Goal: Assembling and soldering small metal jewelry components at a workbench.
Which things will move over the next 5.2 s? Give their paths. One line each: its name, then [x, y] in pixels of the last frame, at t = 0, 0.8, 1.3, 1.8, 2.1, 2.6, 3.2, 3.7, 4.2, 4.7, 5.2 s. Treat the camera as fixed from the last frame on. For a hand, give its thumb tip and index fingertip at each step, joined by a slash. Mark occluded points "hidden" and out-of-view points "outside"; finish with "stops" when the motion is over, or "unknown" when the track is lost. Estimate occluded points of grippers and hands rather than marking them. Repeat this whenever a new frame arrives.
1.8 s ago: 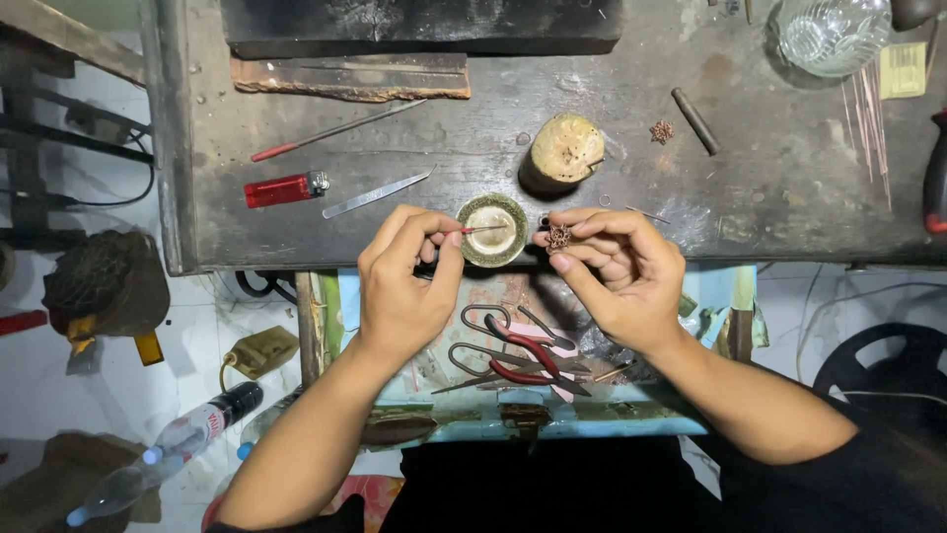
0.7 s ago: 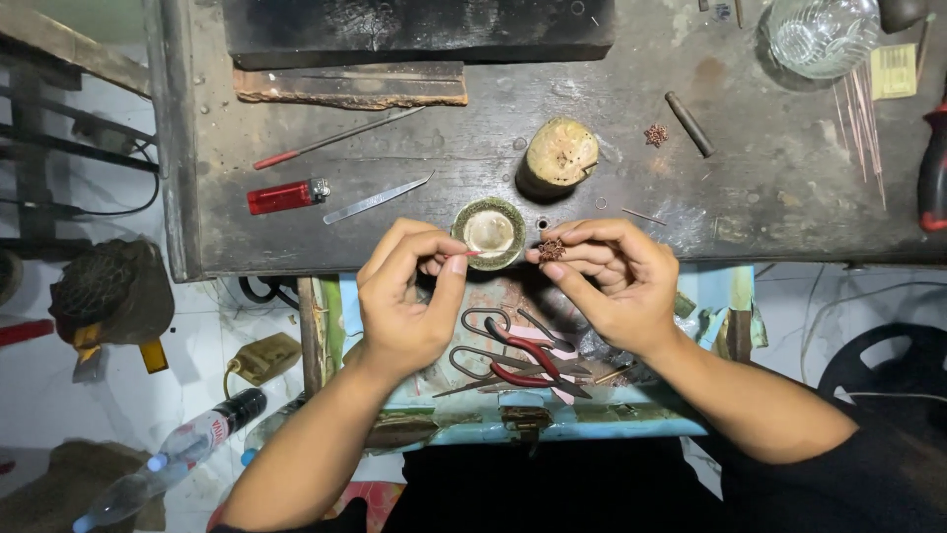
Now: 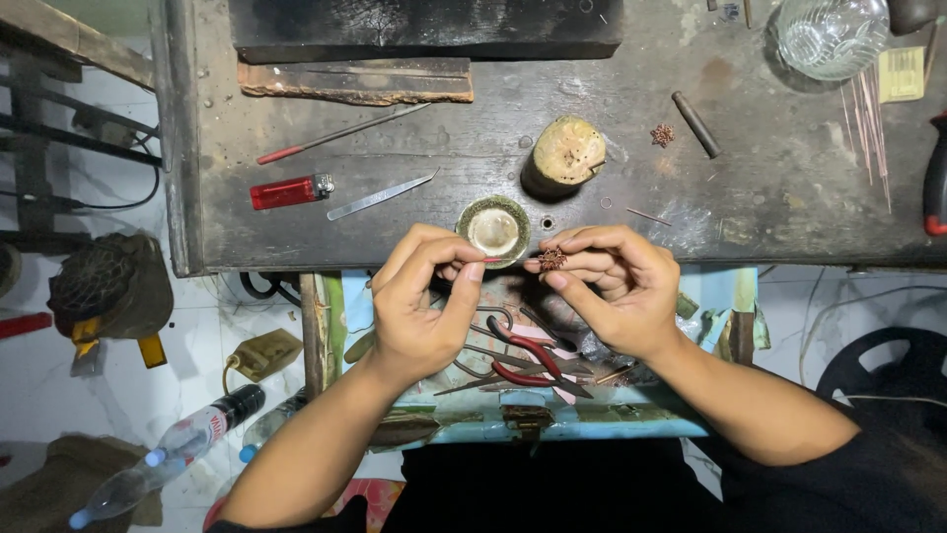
thin red-handled applicator pick: [502, 259] [503, 260] [504, 260] [483, 236] [486, 236] [488, 239] [505, 263] [509, 264] [493, 256] [484, 240] [487, 238]
left hand: [476, 257]/[481, 258] [477, 259]/[483, 259] [477, 259]/[483, 256] [453, 239]/[457, 237] [453, 238]/[460, 236] [454, 240]/[461, 239] [482, 263]/[485, 258] [485, 263]/[491, 259] [470, 254]/[474, 251] [454, 242]/[458, 239] [456, 241]/[463, 241]

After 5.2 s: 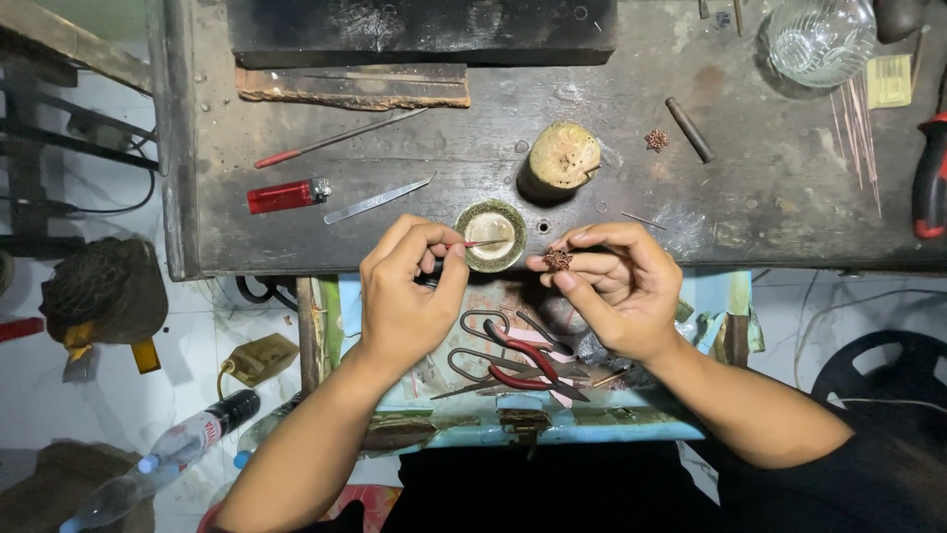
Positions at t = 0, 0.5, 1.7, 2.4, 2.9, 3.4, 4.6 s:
small copper filigree ornament: [558, 258] [556, 242] [543, 254] [543, 256] [541, 290] [538, 298] [350, 21]
thin red-handled applicator pick: [484, 243] [482, 241] [499, 258] [481, 246] [464, 231] stops
left hand: [454, 245]/[460, 245] [453, 244]/[457, 242] [479, 260]/[485, 257] [457, 244]/[462, 242] [496, 295]/[487, 267] [539, 327]/[522, 291] [349, 39]/[358, 18]
right hand: [562, 274]/[578, 241] [554, 261]/[575, 224] [547, 270]/[566, 235] [546, 272]/[567, 236] [544, 303]/[563, 273] [542, 312]/[562, 273] [521, 315]/[526, 280]

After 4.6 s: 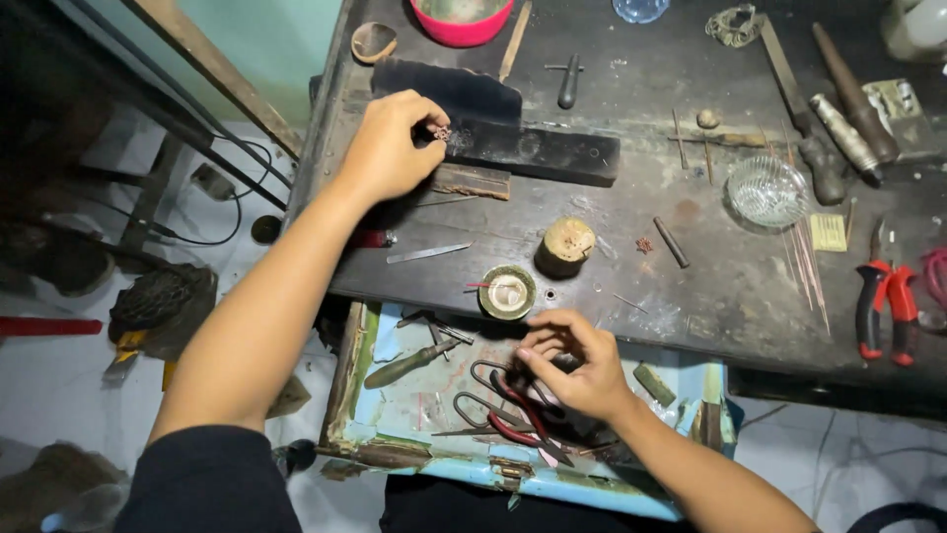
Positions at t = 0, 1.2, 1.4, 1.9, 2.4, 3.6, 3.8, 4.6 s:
light blue workbench drawer: [521, 406] [521, 406] [521, 406] [513, 404] [532, 441] [524, 363] stops
metal soldering torch: hidden hidden hidden hidden hidden [464, 264] [513, 262] [494, 285]
red lighter: [374, 238] [374, 238] [374, 238] [374, 238] [374, 238] [374, 238] [369, 241] [470, 211]
left hand: [437, 144]/[446, 133] [445, 130]/[450, 107] [367, 170]/[374, 169] [165, 304]/[163, 288] [279, 268]/[290, 278] [409, 323]/[418, 303] [370, 257]/[372, 236] [463, 183]/[478, 214]
right hand: [522, 352]/[529, 323] [507, 369]/[506, 335] [471, 443]/[478, 432] [476, 484]/[475, 456] [478, 472]/[512, 464] [456, 349]/[437, 353] [488, 359]/[468, 352] [474, 373]/[511, 305]

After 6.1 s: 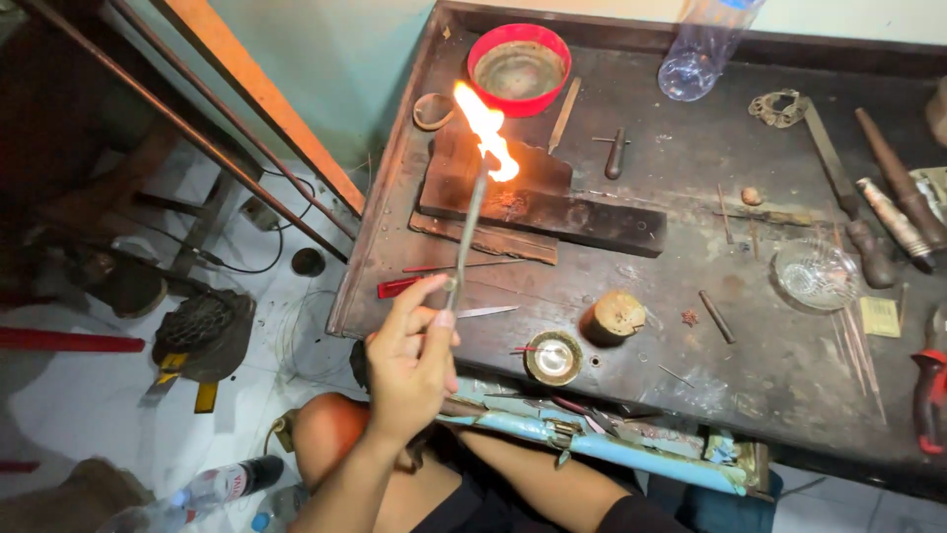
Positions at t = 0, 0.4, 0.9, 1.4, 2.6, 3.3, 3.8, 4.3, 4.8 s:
metal soldering torch: [460, 266] [450, 266] [475, 280] [441, 284] [459, 279] [473, 280] [456, 271] [480, 278] [472, 282]
left hand: [446, 319]/[447, 282] [439, 322]/[436, 287] [452, 334]/[451, 300] [430, 334]/[429, 297] [447, 330]/[447, 295] [456, 331]/[459, 297] [447, 322]/[446, 288] [459, 328]/[463, 293] [453, 327]/[459, 293]
right hand: [428, 410]/[433, 423] [430, 403]/[428, 412] [428, 387]/[423, 388] [420, 393]/[413, 385] [492, 465]/[493, 461] stops

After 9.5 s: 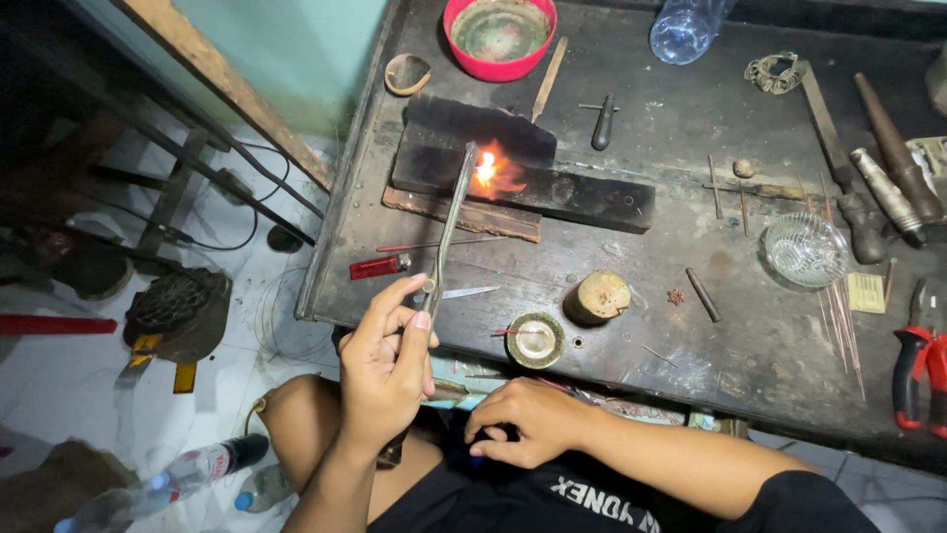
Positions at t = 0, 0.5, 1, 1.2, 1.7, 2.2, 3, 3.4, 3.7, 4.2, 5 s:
metal soldering torch: [440, 261] [441, 258] [443, 259] [444, 258] [449, 266] [446, 260] [463, 282] [479, 287] [495, 282] [491, 266] [415, 264]
left hand: [423, 318]/[426, 280] [422, 315]/[426, 275] [425, 317]/[427, 278] [426, 319]/[427, 279] [434, 323]/[436, 283] [433, 320]/[434, 279] [449, 343]/[450, 305] [462, 344]/[468, 306] [476, 339]/[484, 304] [469, 318]/[479, 279] [404, 322]/[398, 286]
right hand: [470, 451]/[469, 446] [469, 451]/[469, 445] [470, 451]/[468, 445] [470, 451]/[470, 446] [472, 467]/[440, 412] [469, 519]/[420, 441] [471, 514]/[423, 448] [474, 518]/[428, 446] [476, 514]/[432, 450] [478, 514]/[435, 439] [474, 518]/[418, 437]

